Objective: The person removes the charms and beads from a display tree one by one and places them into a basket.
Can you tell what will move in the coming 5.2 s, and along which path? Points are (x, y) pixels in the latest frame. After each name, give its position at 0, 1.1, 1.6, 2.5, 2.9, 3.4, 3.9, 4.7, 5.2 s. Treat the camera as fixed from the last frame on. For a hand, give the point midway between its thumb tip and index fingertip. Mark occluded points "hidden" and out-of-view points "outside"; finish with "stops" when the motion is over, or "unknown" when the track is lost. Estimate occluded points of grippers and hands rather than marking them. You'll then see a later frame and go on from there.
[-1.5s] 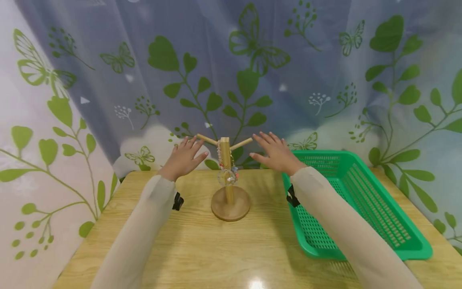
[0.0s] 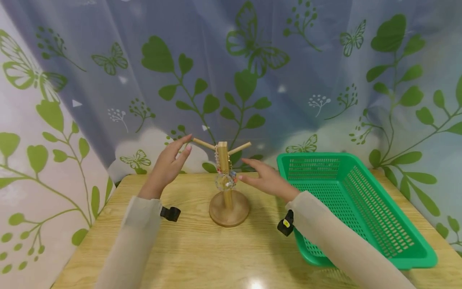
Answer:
figurine keychain charm: (232, 174) (232, 174) (232, 174) (233, 173) (235, 171) (236, 169) (237, 169) (241, 160) (244, 157)
left hand: (194, 141) (204, 138) (206, 140) stops
right hand: (239, 166) (236, 169) (232, 173) (232, 174) (236, 172) (236, 170) (236, 170) (240, 160) (243, 158)

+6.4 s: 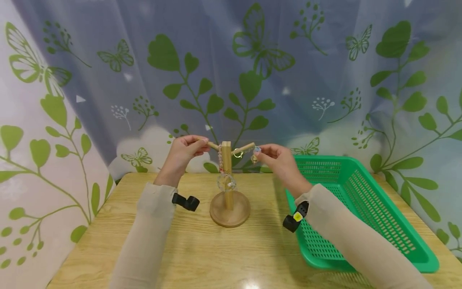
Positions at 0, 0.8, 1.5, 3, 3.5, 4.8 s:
figurine keychain charm: (254, 152) (261, 145) (276, 140) (316, 178) (317, 191) (316, 210)
right hand: (253, 152) (260, 143) (272, 140) (306, 174) (308, 186) (305, 188)

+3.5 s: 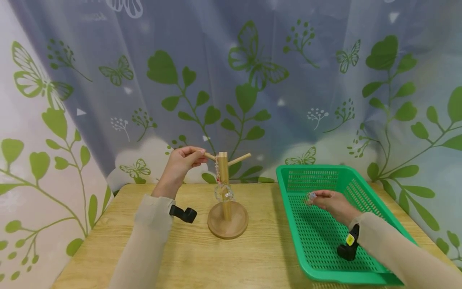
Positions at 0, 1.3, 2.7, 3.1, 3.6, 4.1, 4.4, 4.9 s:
figurine keychain charm: (310, 198) (310, 218) stops
right hand: (305, 195) (303, 196) (262, 184) (249, 189) (241, 188) (235, 189) (233, 191) (231, 192)

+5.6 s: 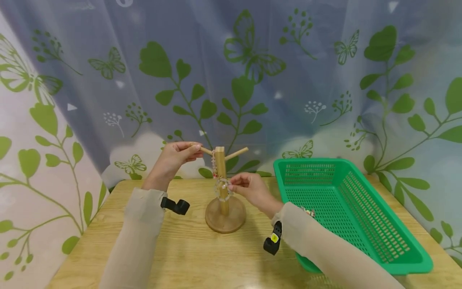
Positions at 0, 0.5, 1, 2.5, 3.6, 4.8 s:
clear bead bracelet: (223, 189) (222, 186) (223, 184) (239, 184) (289, 190) (311, 190)
right hand: (228, 184) (227, 178) (228, 177) (245, 176) (290, 182) (310, 183)

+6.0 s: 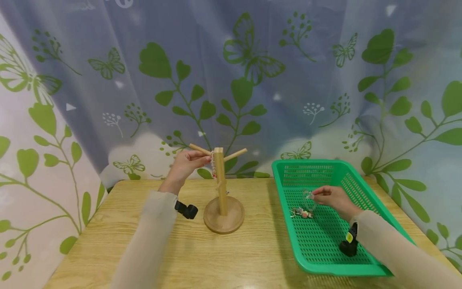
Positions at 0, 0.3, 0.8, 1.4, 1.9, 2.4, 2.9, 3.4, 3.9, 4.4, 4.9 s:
wooden display tree: (222, 196) (222, 196) (222, 196) (222, 196) (222, 196) (220, 197) (216, 195) (212, 192) (209, 194) (208, 198) (214, 203)
clear bead bracelet: (308, 201) (307, 202) (296, 209) (296, 209) (296, 209) (296, 209) (296, 209) (296, 209) (296, 209) (296, 209) hidden
pink bead bracelet: (214, 165) (214, 165) (214, 165) (214, 165) (213, 165) (211, 166) (206, 166) (203, 165) (200, 168) (201, 173) (210, 178)
left hand: (212, 156) (213, 157) (216, 157) (225, 160) (226, 159) (222, 161) (210, 160) (200, 161) (195, 165) (191, 173) (195, 182)
right hand: (306, 193) (304, 193) (300, 194) (293, 191) (284, 185) (279, 183) (275, 183) (273, 180) (266, 172) (254, 173) (246, 175)

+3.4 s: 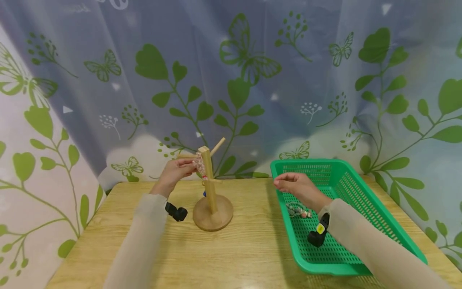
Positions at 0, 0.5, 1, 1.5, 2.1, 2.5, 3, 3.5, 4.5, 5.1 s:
wooden display tree: (211, 193) (207, 195) (207, 199) (212, 204) (224, 206) stops
pink bead bracelet: (201, 166) (198, 169) (199, 174) (208, 179) (223, 180) (224, 181) (224, 181) (224, 181) (225, 179) (226, 177)
left hand: (199, 161) (193, 166) (189, 174) (193, 183) (205, 188) stops
right hand: (271, 181) (264, 172) (252, 173) (244, 175) (241, 174) (237, 174) (230, 177) (228, 177) (229, 171) (228, 168)

